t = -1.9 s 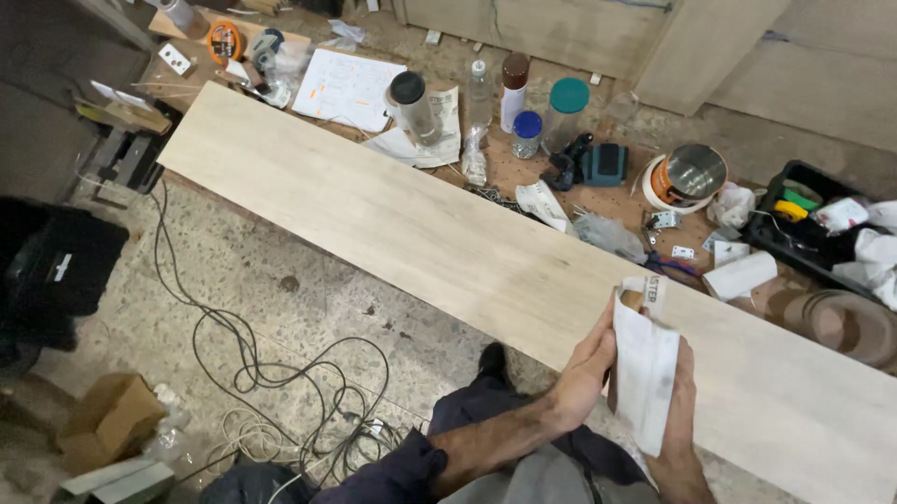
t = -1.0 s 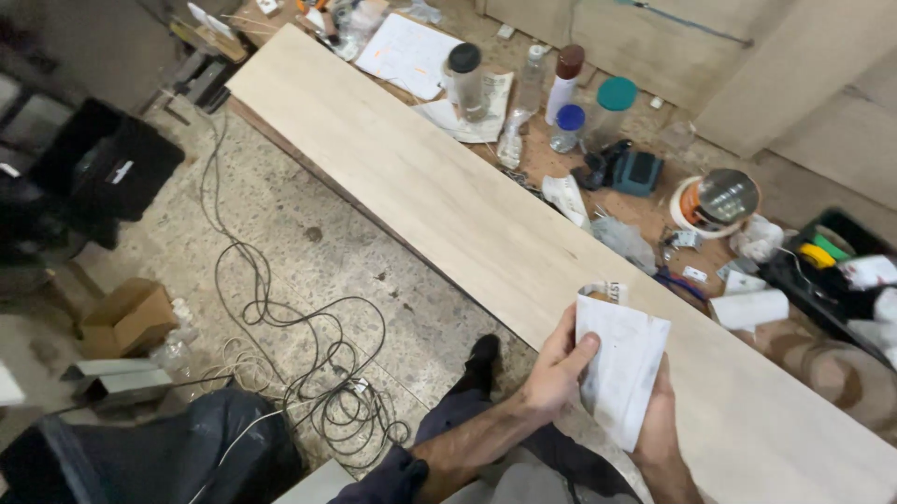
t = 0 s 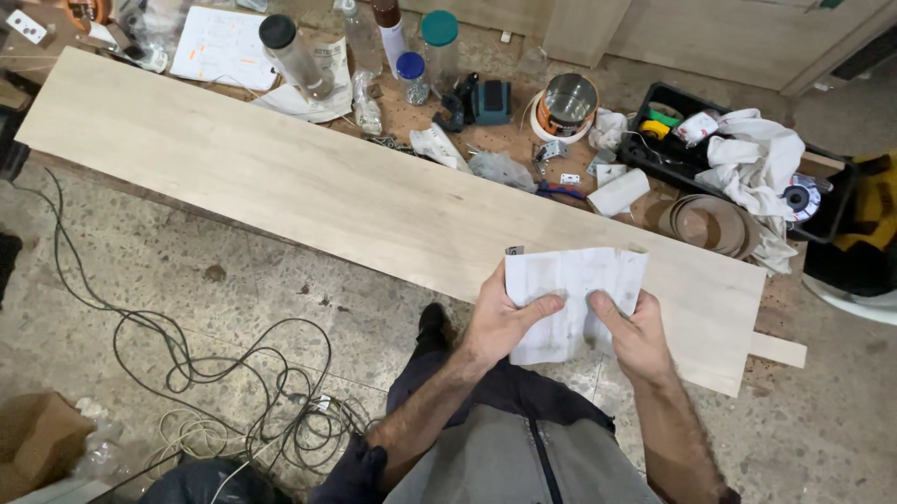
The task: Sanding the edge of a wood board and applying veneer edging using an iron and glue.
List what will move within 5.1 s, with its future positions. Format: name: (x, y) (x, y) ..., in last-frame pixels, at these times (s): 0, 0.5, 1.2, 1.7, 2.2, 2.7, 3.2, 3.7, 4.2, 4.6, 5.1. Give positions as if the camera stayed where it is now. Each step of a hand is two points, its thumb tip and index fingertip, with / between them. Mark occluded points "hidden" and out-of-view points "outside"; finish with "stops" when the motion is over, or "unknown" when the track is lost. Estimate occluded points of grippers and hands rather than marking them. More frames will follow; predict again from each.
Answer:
white sandpaper sheet: (572, 298) (584, 309) (551, 285) (572, 288) (573, 297) (575, 302) (617, 370) (706, 431) (728, 457) (696, 461) outside
left hand: (560, 300)/(546, 265) (558, 299)/(558, 269) (562, 303)/(569, 291) (574, 295)/(586, 291) (558, 286)/(567, 301) (566, 298)/(557, 298) (615, 368)/(609, 348) (677, 493)/(707, 447) outside/(748, 498) outside/(721, 473) (627, 502)/(694, 478)
right hand: (598, 298)/(591, 283) (616, 309)/(612, 292) (591, 317)/(650, 296) (577, 326)/(591, 309) (569, 337)/(581, 323) (552, 353)/(560, 332) (582, 399)/(600, 377) (640, 456)/(665, 442) (685, 501)/(705, 478) (647, 485)/(681, 469) outside/(782, 431)

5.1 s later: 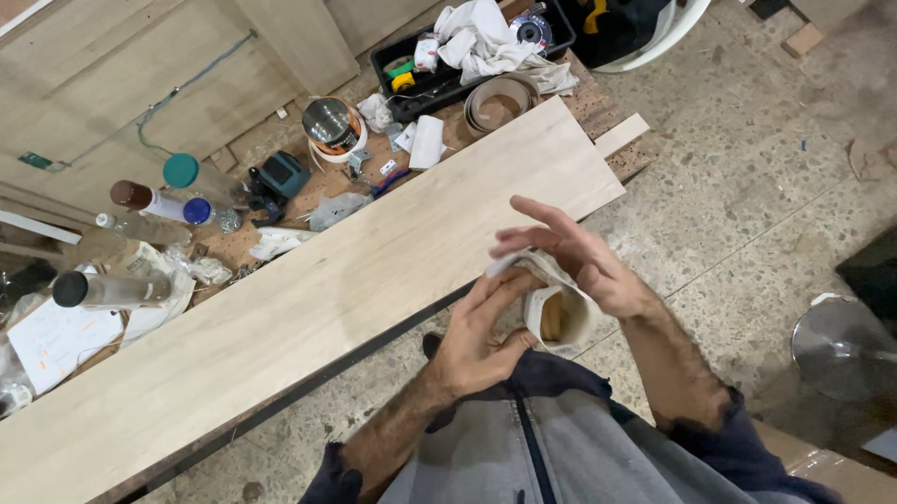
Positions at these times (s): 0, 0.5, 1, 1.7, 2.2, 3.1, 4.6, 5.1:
white sandpaper sheet: (551, 297) (551, 343) (528, 305) (509, 313) (501, 288) (509, 273) (605, 267) (611, 214)
small wooden sanding block: (552, 318) (512, 288) (502, 257) (492, 300) (491, 283) (488, 251) hidden hidden
left hand: (531, 334)/(536, 276) (507, 311)/(505, 256) (509, 303)/(502, 253) (509, 291)/(490, 248) (501, 292)/(477, 248) (504, 307)/(493, 255) (461, 198)/(452, 165) (456, 196)/(440, 159)
right hand: (603, 280)/(523, 196) (529, 314)/(537, 257) (573, 305)/(527, 276) (534, 313)/(541, 273) (501, 322)/(525, 259) (531, 295)/(531, 263) (589, 272)/(613, 263) (598, 230)/(614, 213)

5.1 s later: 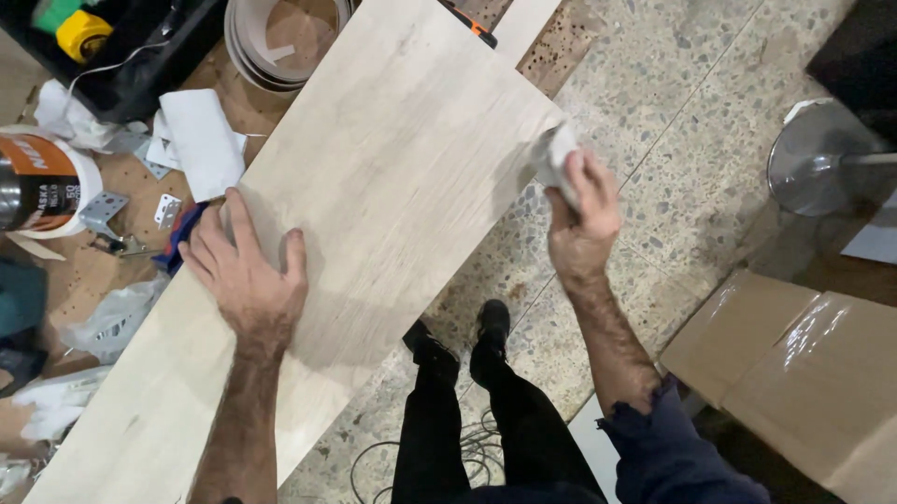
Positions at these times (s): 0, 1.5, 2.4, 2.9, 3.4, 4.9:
white sandpaper sheet: (558, 158) (554, 154) (377, 323) (363, 352) (421, 296) (264, 299)
left hand: (300, 236)/(231, 192) (297, 223)/(233, 175) (146, 395)/(81, 378) (125, 441)/(68, 413) (126, 442)/(74, 410) (134, 440)/(81, 409)
right hand: (544, 187)/(564, 158) (564, 166)/(557, 146) (390, 327)/(365, 322) (358, 395)/(341, 382) (418, 340)/(392, 333) (407, 366)/(436, 331)

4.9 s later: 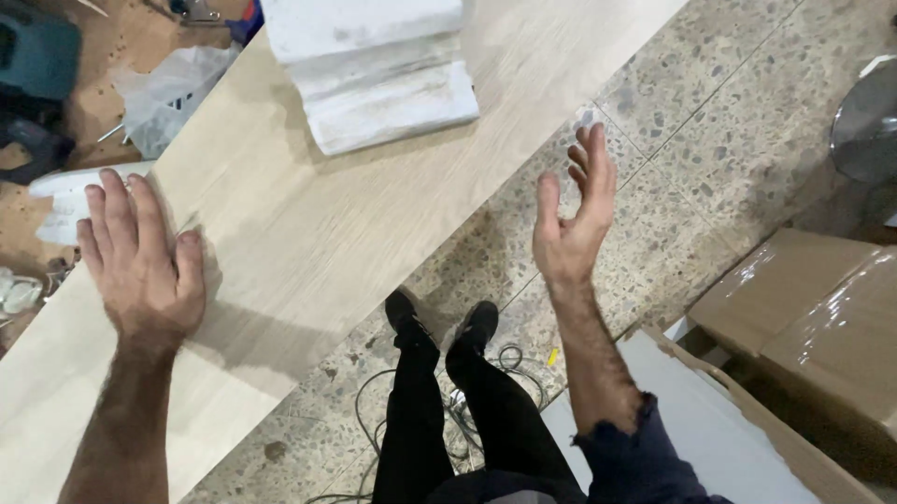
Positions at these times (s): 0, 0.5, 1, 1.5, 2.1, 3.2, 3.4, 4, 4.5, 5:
white sandpaper sheet: (381, 67) (381, 67) (381, 67) (370, 67) (371, 57) (395, 359) (316, 400) outside outside outside
left hand: (196, 235)/(137, 182) (200, 234)/(142, 179) (199, 232)/(141, 180) (192, 240)/(131, 185) (189, 242)/(124, 187) (155, 283)/(88, 256) outside outside outside (114, 361)/(118, 362)
right hand: (550, 175)/(601, 125) (575, 123)/(579, 109) (583, 132)/(611, 99) (407, 145)/(381, 81) (402, 138)/(366, 55) (397, 423)/(358, 334) (288, 503)/(306, 388) outside outside outside

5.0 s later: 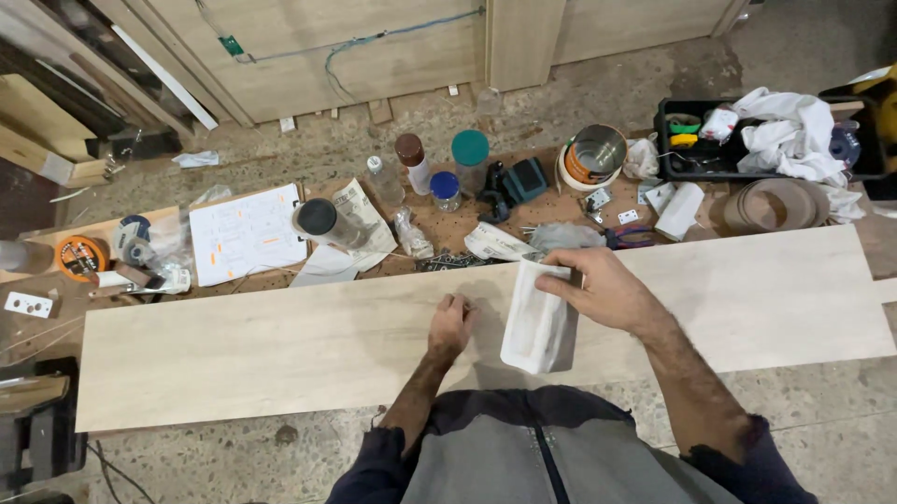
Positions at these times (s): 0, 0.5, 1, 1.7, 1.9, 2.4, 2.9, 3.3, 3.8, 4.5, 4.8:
white sandpaper sheet: (540, 319) (532, 333) (489, 305) (526, 296) (529, 289) (498, 242) (469, 230) (533, 274) (515, 313) (549, 342) (630, 391)
small wooden sanding block: hidden hidden (436, 321) (436, 321) (436, 321) (436, 321) (436, 321) (458, 317) (486, 289) hidden hidden
larger white sandpaper piece: hidden hidden hidden hidden hidden (558, 315) (597, 227) (566, 199) stops
left hand: (478, 306)/(469, 307) (523, 293)/(515, 286) (510, 262)/(509, 258) (512, 288)/(535, 256) (509, 265)/(519, 249) (502, 248)/(502, 243) (477, 221)/(466, 203) (466, 272)/(454, 257) (505, 304)/(494, 284) (545, 341)/(556, 320) (634, 418)/(638, 379)
right hand: (538, 286)/(542, 276) (529, 308)/(539, 284) (525, 314)/(527, 308) (547, 277)/(566, 259) (553, 287)/(570, 260) (568, 284)/(577, 282) (605, 217)/(669, 167) (528, 288)/(526, 281) (520, 328)/(518, 316) (558, 363)/(560, 353) (631, 422)/(635, 402)

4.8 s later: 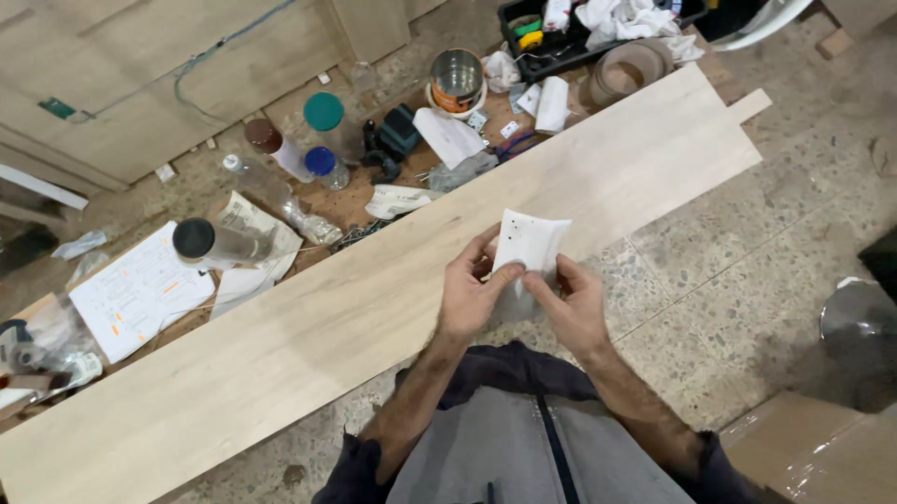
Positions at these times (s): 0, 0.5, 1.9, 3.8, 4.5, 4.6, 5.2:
white sandpaper sheet: (528, 256) (566, 303) (372, 321) (312, 239) stops
white and blue clothes iron: hidden hidden hidden outside (558, 294) (558, 287) (557, 266)
left hand: (521, 266)/(516, 235) (612, 331)/(602, 296) (275, 371)/(282, 327) (463, 209)/(457, 179) (497, 162)/(487, 127) (497, 160)/(487, 126) (529, 143)/(512, 120)
right hand: (528, 275)/(529, 259) (614, 333)/(624, 325) (309, 360)/(322, 334) outside (574, 307)/(556, 314) (576, 299)/(558, 307) (573, 279)/(554, 287)

